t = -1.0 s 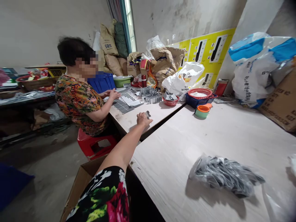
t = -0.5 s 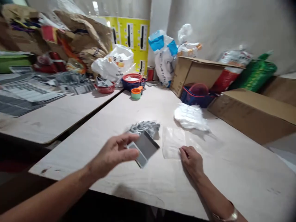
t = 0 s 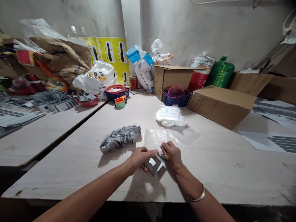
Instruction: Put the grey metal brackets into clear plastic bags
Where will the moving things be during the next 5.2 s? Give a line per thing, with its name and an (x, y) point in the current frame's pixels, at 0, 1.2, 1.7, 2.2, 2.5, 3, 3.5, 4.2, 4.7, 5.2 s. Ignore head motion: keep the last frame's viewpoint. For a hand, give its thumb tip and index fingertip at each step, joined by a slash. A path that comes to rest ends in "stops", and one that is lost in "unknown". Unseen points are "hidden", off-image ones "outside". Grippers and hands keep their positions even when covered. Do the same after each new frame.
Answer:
grey metal bracket: (155, 164) (158, 161) (166, 161) (165, 160) (165, 157) (162, 161) (159, 165) (163, 162) (157, 163) (156, 164)
clear plastic bag: (156, 141) (165, 157) (163, 160) (161, 160) (161, 157) (160, 162) (158, 161) (163, 160) (157, 164) (157, 162)
left hand: (157, 150)/(153, 156) (158, 152)/(151, 155) (154, 161)/(149, 160) (150, 162)/(149, 158) (152, 165)/(152, 159) (149, 157)/(148, 160) (150, 154)/(149, 158) (154, 153)/(155, 158) (153, 155)/(152, 155) (153, 176)/(157, 170)
right hand: (162, 145)/(162, 147) (160, 168)/(159, 159) (168, 160)/(169, 164) (168, 162)/(166, 166) (169, 162)/(166, 162) (168, 168)/(164, 172) (165, 171)/(165, 172) (174, 161)/(173, 162) (166, 169)/(163, 163) (159, 183)/(154, 165)

